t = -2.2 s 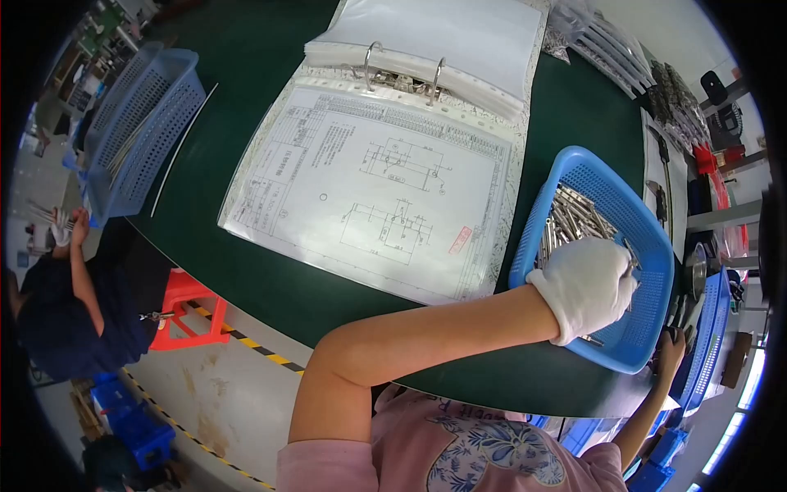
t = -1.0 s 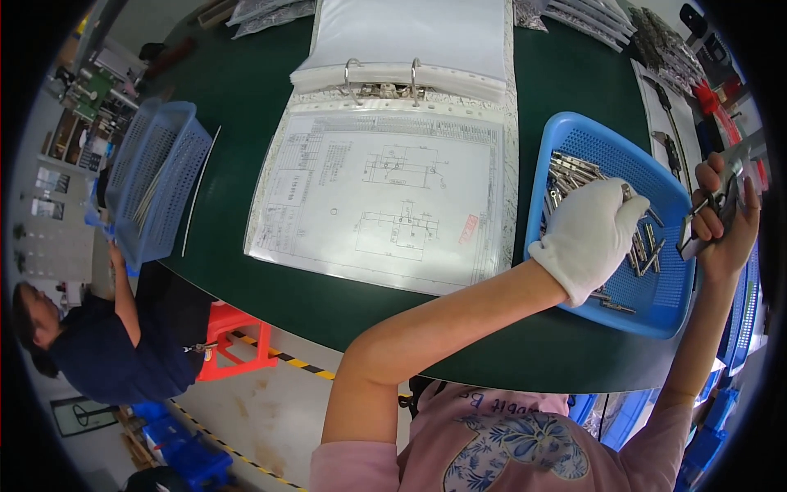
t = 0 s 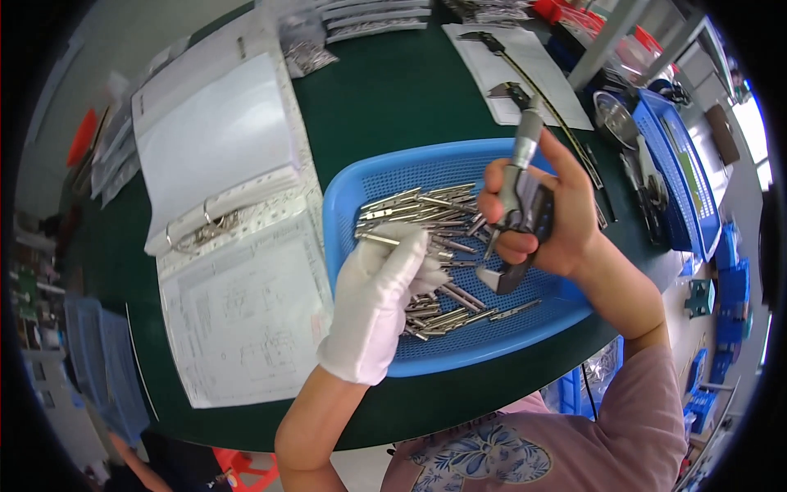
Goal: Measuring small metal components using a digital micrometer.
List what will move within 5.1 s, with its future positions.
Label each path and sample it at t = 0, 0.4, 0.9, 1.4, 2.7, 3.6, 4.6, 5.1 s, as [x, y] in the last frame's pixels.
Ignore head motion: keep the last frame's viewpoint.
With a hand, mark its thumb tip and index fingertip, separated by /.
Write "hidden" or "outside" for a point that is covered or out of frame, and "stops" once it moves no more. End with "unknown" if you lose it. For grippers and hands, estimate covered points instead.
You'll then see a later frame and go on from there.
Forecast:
digital micrometer: [525, 200] [524, 209] [526, 212] [522, 210] [544, 212] [549, 214] [534, 217] [531, 218]
small steel shaft: [384, 240] [411, 259] [407, 252] [436, 252] [412, 260] [423, 267] [421, 270] [423, 276]
left hand: [416, 234]/[424, 239] [426, 265]/[430, 252] [433, 256]/[437, 240] [447, 269]/[445, 254] [423, 264]/[421, 248] [430, 268]/[428, 255] [433, 273]/[429, 261] [435, 279]/[429, 268]
right hand: [543, 129]/[496, 179] [545, 131]/[487, 198] [552, 129]/[493, 199] [506, 214]/[482, 213] [584, 131]/[495, 195] [566, 131]/[497, 212] [548, 134]/[485, 214] [540, 133]/[478, 211]

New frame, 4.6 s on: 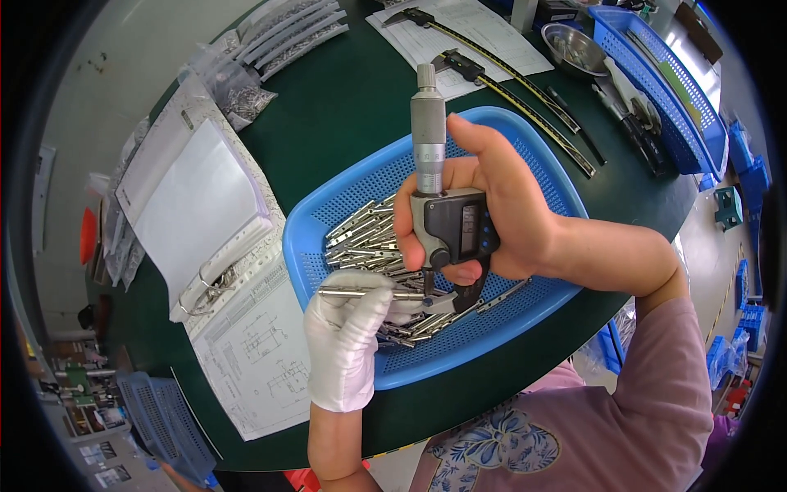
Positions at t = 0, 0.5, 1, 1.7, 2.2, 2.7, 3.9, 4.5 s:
digital micrometer: [448, 223] [445, 223] [449, 218] [434, 227] [457, 183] [464, 179] [446, 213] [442, 219]
small steel shaft: hidden hidden hidden hidden hidden hidden [355, 289] [373, 297]
left hand: [383, 294]/[381, 281] [386, 299]/[382, 288] [390, 295]/[387, 279] [378, 290]/[380, 276] [362, 264]/[354, 271] [422, 288]/[422, 288] [363, 284]/[366, 273] [394, 294]/[395, 283]
right hand: [455, 113]/[405, 229] [447, 115]/[398, 228] [446, 113]/[398, 230] [424, 127]/[389, 236] [468, 88]/[411, 170] [475, 84]/[412, 163] [447, 124]/[399, 205] [437, 135]/[396, 218]

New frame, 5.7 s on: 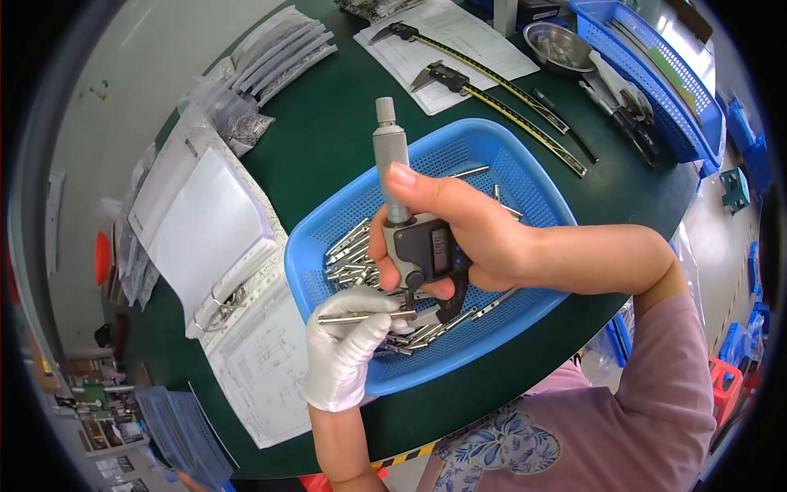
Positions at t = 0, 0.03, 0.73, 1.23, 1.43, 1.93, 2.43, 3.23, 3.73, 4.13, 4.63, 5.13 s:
digital micrometer: [418, 246] [417, 248] [418, 244] [427, 229] [425, 229] [425, 243] [421, 247] [434, 191] [455, 189] [462, 176] [483, 139] [483, 135]
left hand: [386, 322]/[387, 305] [387, 322]/[386, 304] [360, 302]/[383, 303] [362, 318]/[360, 306] [365, 323]/[361, 312] [389, 336]/[386, 326] [394, 335]/[391, 325] [349, 274]/[350, 274] [428, 280]/[427, 278] [455, 283]/[456, 281] [471, 261]/[464, 247] [473, 271]/[470, 262]
right hand: [395, 161]/[379, 257] [393, 165]/[380, 258] [407, 147]/[371, 251] [419, 143]/[383, 231] [417, 141]/[381, 230] [409, 155]/[380, 256] [389, 162]/[380, 262] [438, 104]/[390, 186] [449, 112]/[411, 179] [449, 117]/[418, 169] [464, 107]/[439, 115] [456, 105]/[441, 95]

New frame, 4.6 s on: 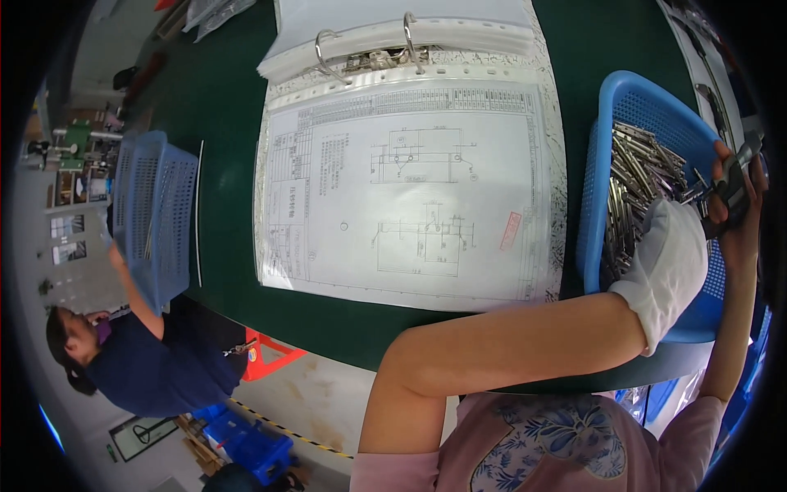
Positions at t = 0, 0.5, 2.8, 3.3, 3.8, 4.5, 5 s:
digital micrometer: [733, 191] [733, 187] [726, 183] [726, 182] [726, 182] [733, 183] [741, 217]
left hand: [672, 253]/[670, 236] [663, 260]/[659, 249] unknown

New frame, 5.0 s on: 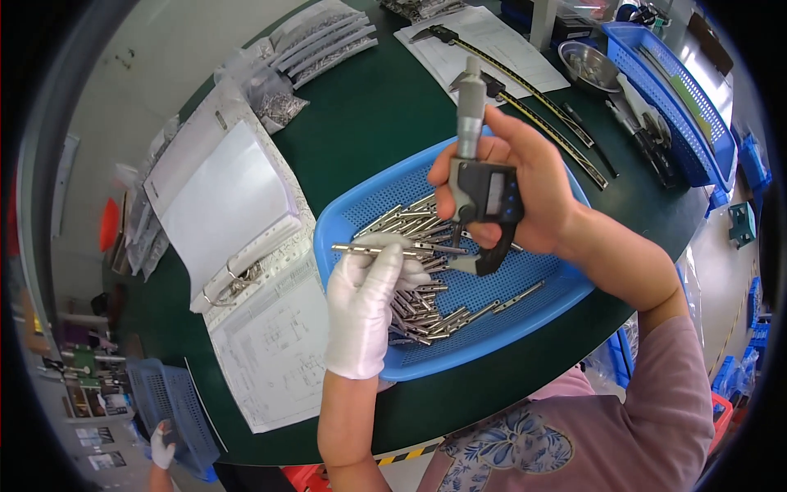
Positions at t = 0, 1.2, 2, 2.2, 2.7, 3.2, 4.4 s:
digital micrometer: [482, 189] [476, 216] [464, 216] [463, 215] [460, 201] [476, 179] [483, 195]
small steel shaft: [381, 251] [397, 277] [393, 275] [390, 275] [380, 258] [366, 242] [402, 262]
left hand: [402, 251]/[406, 246] [416, 274]/[415, 260] [411, 272]/[412, 265] [405, 265]/[410, 260] [385, 247]/[400, 250] [416, 260]/[405, 248] [373, 263]/[373, 267]
right hand: [488, 109]/[439, 178] [485, 122]/[424, 217] [468, 123]/[420, 219] [466, 123]/[419, 219] [471, 110]/[420, 198] [496, 100]/[429, 165] [491, 109]/[440, 183]

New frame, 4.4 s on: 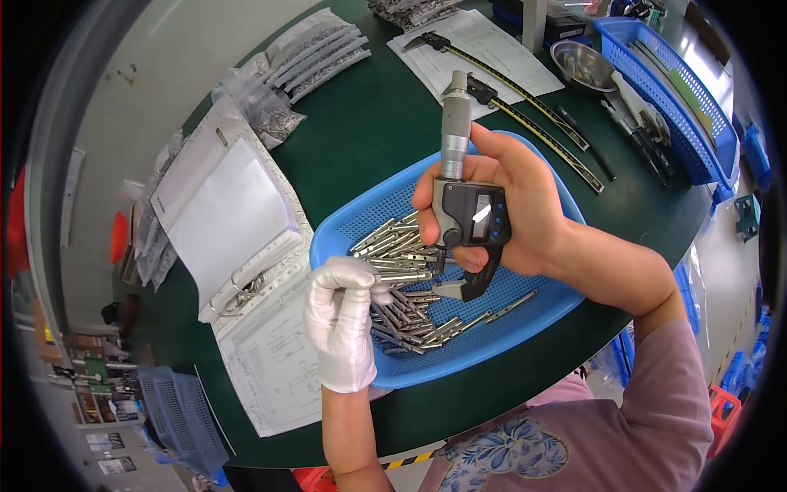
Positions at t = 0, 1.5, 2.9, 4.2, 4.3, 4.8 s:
small steel shaft: [391, 278] [406, 290] [391, 284] hidden hidden hidden
left hand: [363, 279]/[363, 283] [372, 288]/[379, 290] [370, 290]/[386, 265] [383, 257]/[376, 261] [388, 269]/[385, 269] [406, 291]/[406, 288]
right hand: [475, 123]/[424, 201] [462, 131]/[417, 224] [456, 130]/[413, 225] [469, 119]/[418, 192] [473, 117]/[419, 192] [466, 122]/[413, 197]

